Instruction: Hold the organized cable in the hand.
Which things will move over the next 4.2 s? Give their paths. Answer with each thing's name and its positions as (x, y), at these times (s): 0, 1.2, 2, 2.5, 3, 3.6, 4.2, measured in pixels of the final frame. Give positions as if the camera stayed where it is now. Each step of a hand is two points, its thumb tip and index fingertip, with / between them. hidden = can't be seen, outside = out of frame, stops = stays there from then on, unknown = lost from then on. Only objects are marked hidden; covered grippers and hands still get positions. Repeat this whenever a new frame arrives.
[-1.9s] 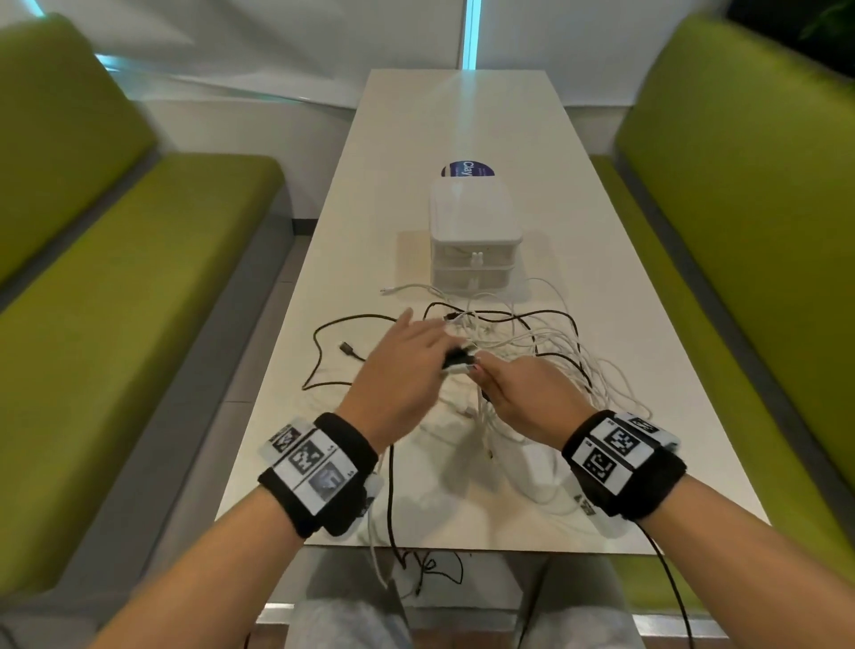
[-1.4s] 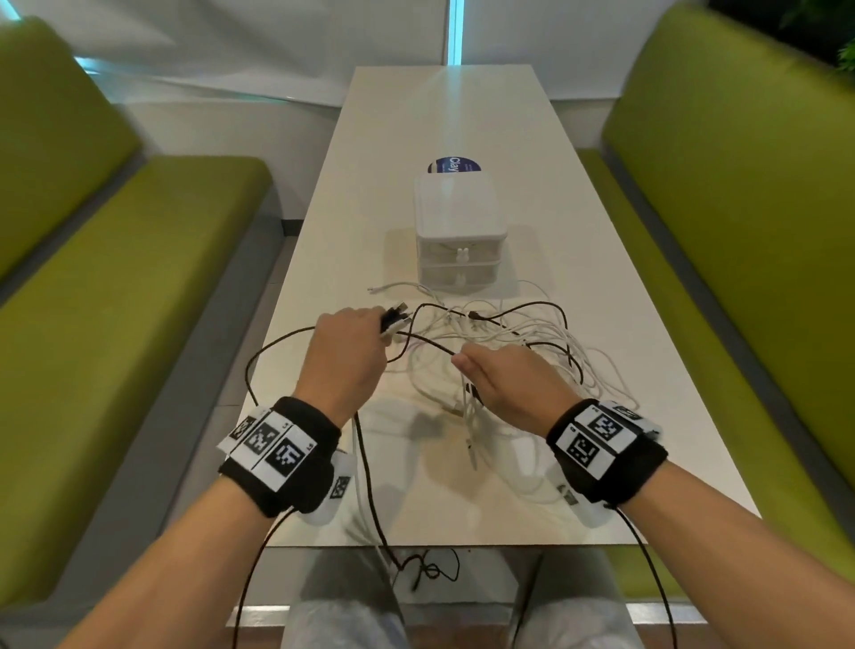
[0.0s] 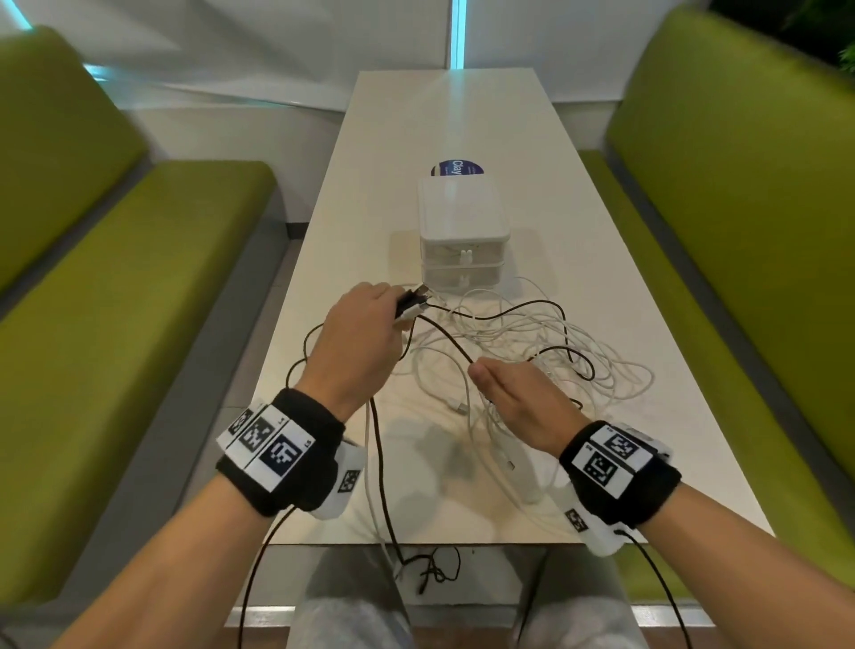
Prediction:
bundle of black and white cables: (409, 305) (420, 327) (404, 273) (349, 199) (430, 255) (411, 227) (424, 317)
tangled white cables: (541, 351) (541, 351) (541, 351) (541, 351) (541, 351) (541, 351) (549, 371)
left hand: (393, 311)/(408, 316) (452, 333)/(470, 384) (445, 283)/(474, 373) (388, 224)/(429, 348) (463, 279)/(475, 373) (443, 247)/(462, 344) (450, 303)/(482, 366)
right hand: (470, 366)/(492, 399) (406, 479)/(390, 482) (407, 500)/(356, 472) (411, 624)/(446, 600) (427, 524)/(398, 494) (406, 620)/(423, 626) (502, 441)/(505, 443)

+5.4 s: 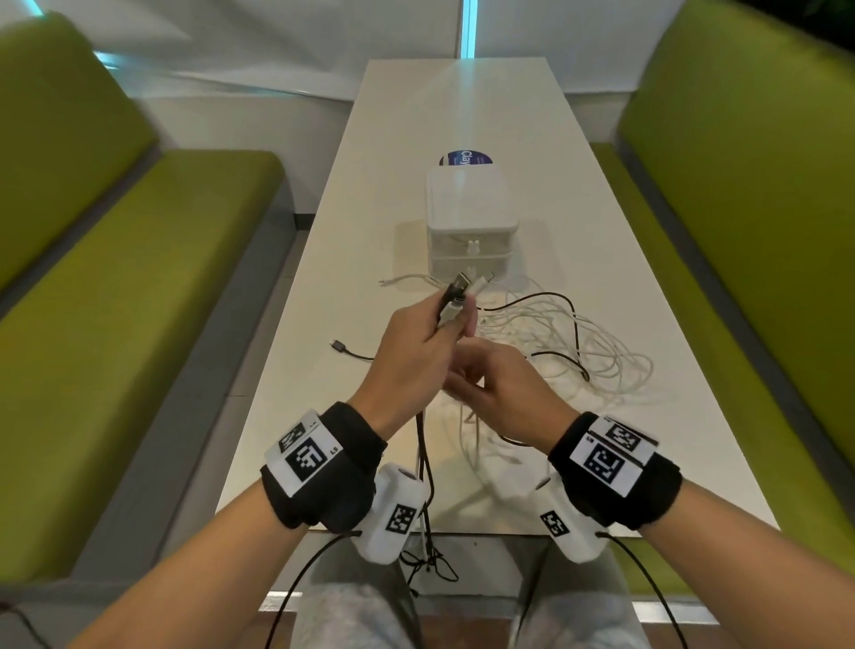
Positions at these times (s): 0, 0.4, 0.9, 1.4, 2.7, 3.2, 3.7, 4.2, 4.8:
bundle of black and white cables: (453, 302) (451, 304) (443, 308) (381, 248) (485, 349) (447, 322) (454, 326) (479, 356) (380, 291)
tangled white cables: (554, 345) (541, 353) (544, 350) (510, 344) (530, 341) (519, 341) (530, 329) (582, 293) (517, 295)
left hand: (475, 291)/(476, 332) (476, 290)/(474, 318) (484, 312)/(457, 342) (408, 233)/(427, 299) (466, 355)/(496, 347) (423, 327)/(454, 324) (463, 334)/(453, 351) (464, 355)/(487, 333) (394, 288)/(395, 302)
right hand: (431, 373)/(438, 390) (436, 378)/(439, 400) (435, 385)/(484, 410) (468, 374)/(499, 389) (463, 376)/(471, 386) (479, 369)/(500, 376) (456, 348)/(464, 348) (480, 346)/(477, 339) (487, 331)/(501, 338)

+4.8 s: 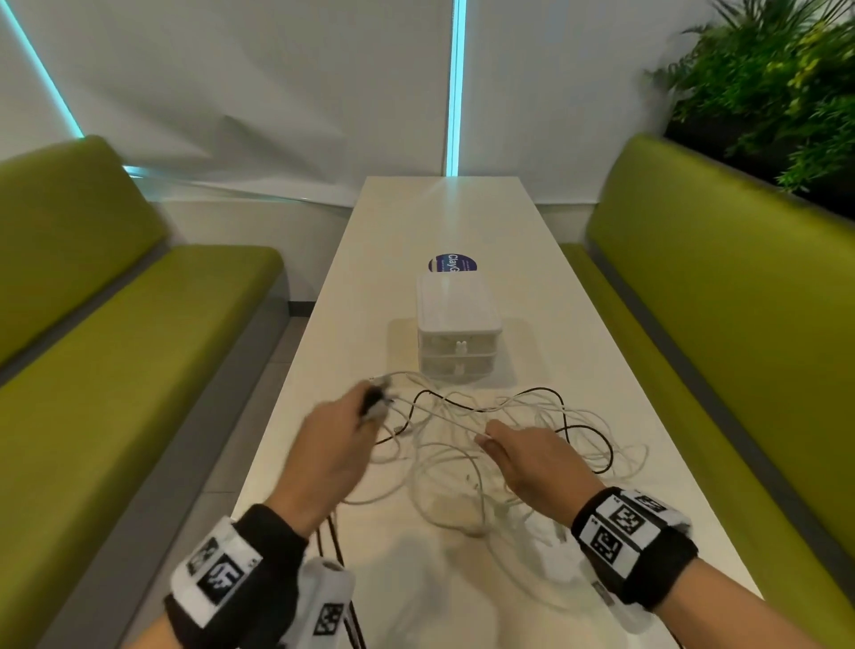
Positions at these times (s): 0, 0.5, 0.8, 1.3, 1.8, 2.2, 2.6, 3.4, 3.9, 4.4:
bundle of black and white cables: (374, 400) (424, 412) (467, 460) (369, 404) (479, 446) (418, 417) (402, 391) (403, 412) (451, 543) (440, 524)
tangled white cables: (501, 442) (518, 437) (529, 438) (501, 429) (530, 426) (506, 441) (506, 443) (485, 468) (538, 503) (525, 496)
left hand: (387, 397)/(388, 410) (428, 415)/(458, 368) (443, 462)/(488, 416) (360, 411)/(391, 393) (461, 441)/(483, 389) (403, 418)/(427, 420) (409, 382)/(427, 337) (395, 410)/(410, 420) (457, 556)/(469, 615) (466, 559)/(496, 574)
right hand: (476, 435)/(491, 442) (460, 452)/(473, 458) (470, 468)/(465, 454) (465, 445)/(486, 457) (467, 453)/(453, 456) (467, 441)/(482, 458) (468, 435)/(472, 459) (458, 441)/(470, 473) outside/(444, 634) (492, 549)/(490, 572)

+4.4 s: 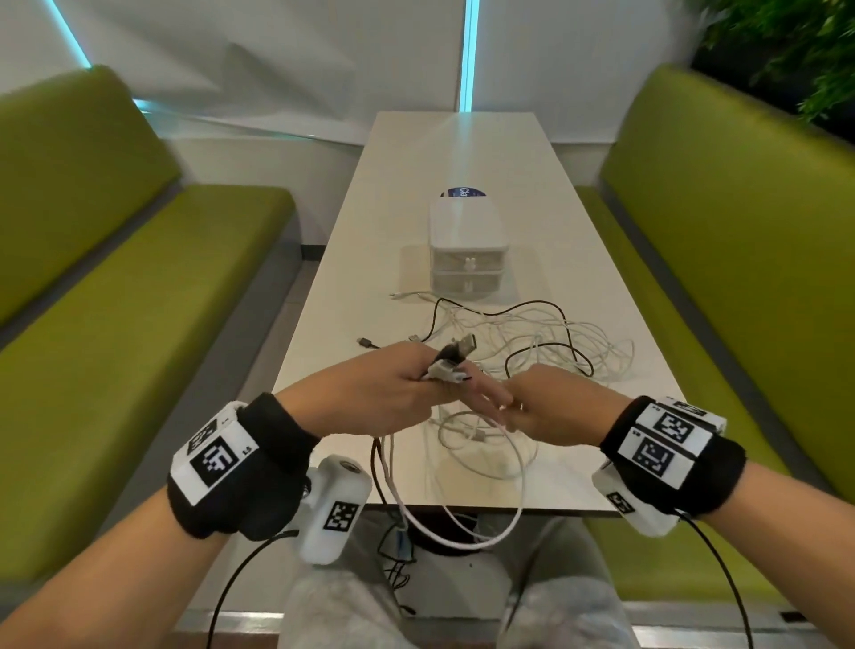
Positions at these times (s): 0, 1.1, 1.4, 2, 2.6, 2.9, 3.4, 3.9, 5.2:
bundle of black and white cables: (450, 361) (439, 337) (440, 322) (427, 300) (417, 303) (433, 309) (428, 316) (436, 305) (420, 296)
tangled white cables: (521, 355) (522, 366) (514, 373) (514, 375) (512, 359) (529, 350) (526, 340) (536, 331) (533, 326)
left hand: (471, 381)/(494, 401) (460, 344)/(468, 386) (460, 322)/(464, 372) (446, 295)/(451, 346) (438, 291)/(417, 357) (454, 296)/(447, 357) (446, 302)/(454, 349) (451, 293)/(469, 319) (441, 277)/(475, 309)
right hand: (492, 409)/(490, 423) (491, 551)/(470, 558) (493, 463)/(461, 470) (486, 436)/(485, 447) (471, 415)/(479, 417) (461, 412)/(466, 411) (472, 379)/(480, 385) (484, 330)/(491, 343) (457, 337)/(454, 334)

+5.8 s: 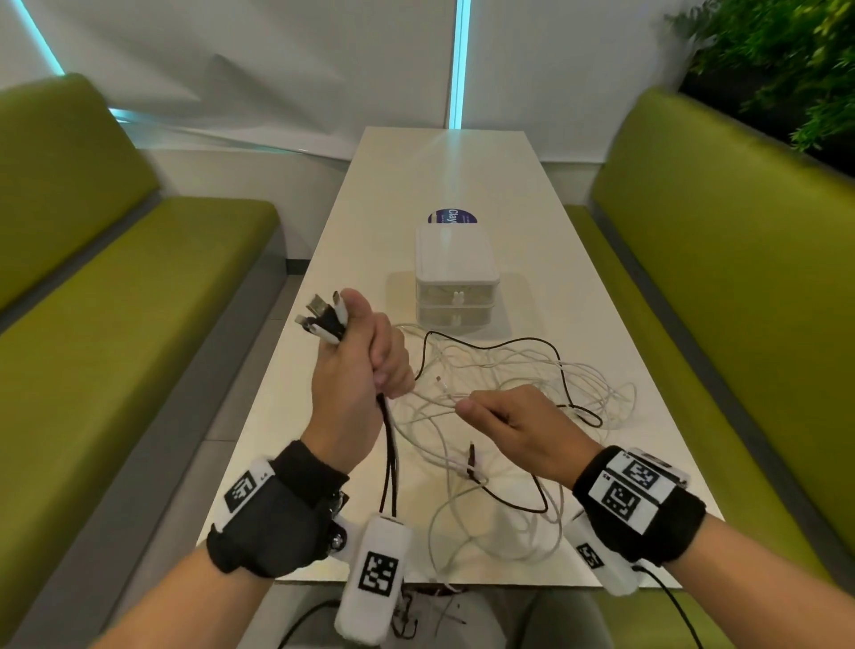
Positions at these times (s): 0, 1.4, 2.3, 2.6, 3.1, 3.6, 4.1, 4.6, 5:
bundle of black and white cables: (327, 321) (474, 406) (454, 397) (452, 383) (446, 379) (454, 404) (355, 333) (462, 410) (411, 355)
tangled white cables: (501, 401) (531, 406) (524, 403) (529, 398) (520, 397) (523, 392) (476, 410) (501, 393) (474, 416)
left hand: (358, 290)/(378, 365) (457, 398)/(497, 361) (438, 395)/(456, 367) (435, 382)/(437, 386) (412, 372)/(436, 300) (444, 404)/(441, 413) (384, 311)/(387, 343) (436, 404)/(458, 397) (397, 352)/(403, 361)
right hand: (458, 404)/(501, 428) (460, 407)/(462, 414) (447, 412)/(454, 416) (464, 400)/(465, 405) (461, 396)/(473, 409) (451, 411)/(468, 413) (476, 392)/(492, 407) (466, 413)/(453, 408) (477, 383)/(494, 403)

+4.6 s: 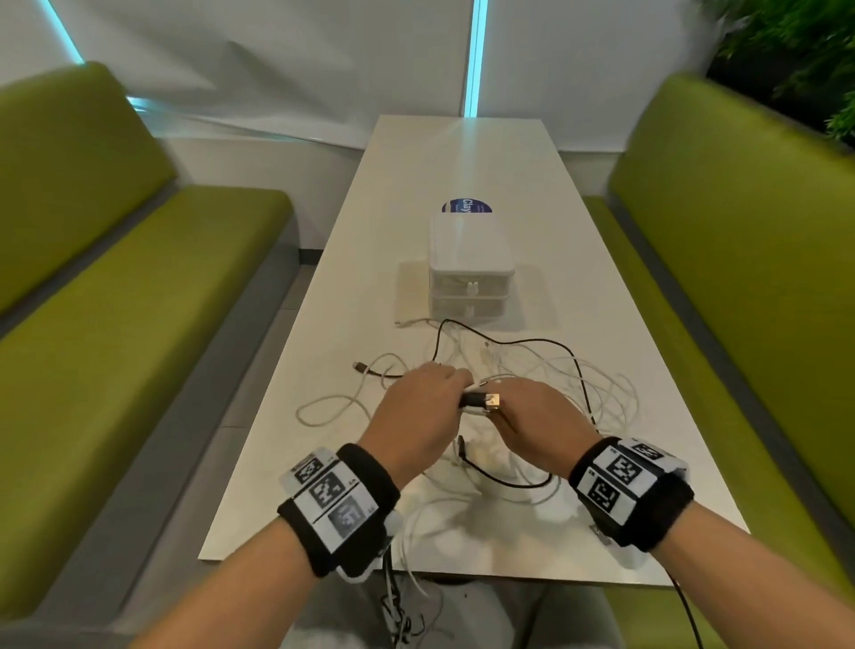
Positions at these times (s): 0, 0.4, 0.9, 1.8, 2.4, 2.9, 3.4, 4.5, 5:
bundle of black and white cables: (476, 401) (426, 344) (417, 311) (400, 432) (431, 400) (443, 374) (446, 365) (435, 371) (390, 348)
tangled white cables: (514, 385) (489, 407) (497, 398) (556, 428) (562, 397) stops
left hand: (449, 395)/(471, 388) (412, 341)/(417, 350) (414, 291)/(429, 307) (453, 410)/(478, 449) (452, 369)/(477, 433) (463, 372)/(477, 406) (466, 356)/(478, 383) (461, 360)/(489, 381) (414, 339)/(425, 360)
right hand: (479, 405)/(466, 399) (491, 374)/(508, 395) (462, 401)/(489, 416) (503, 600)/(479, 574) (482, 475)/(482, 481) (480, 449)/(494, 455) (496, 388)/(496, 402) (447, 399)/(452, 428) (507, 427)/(537, 452)

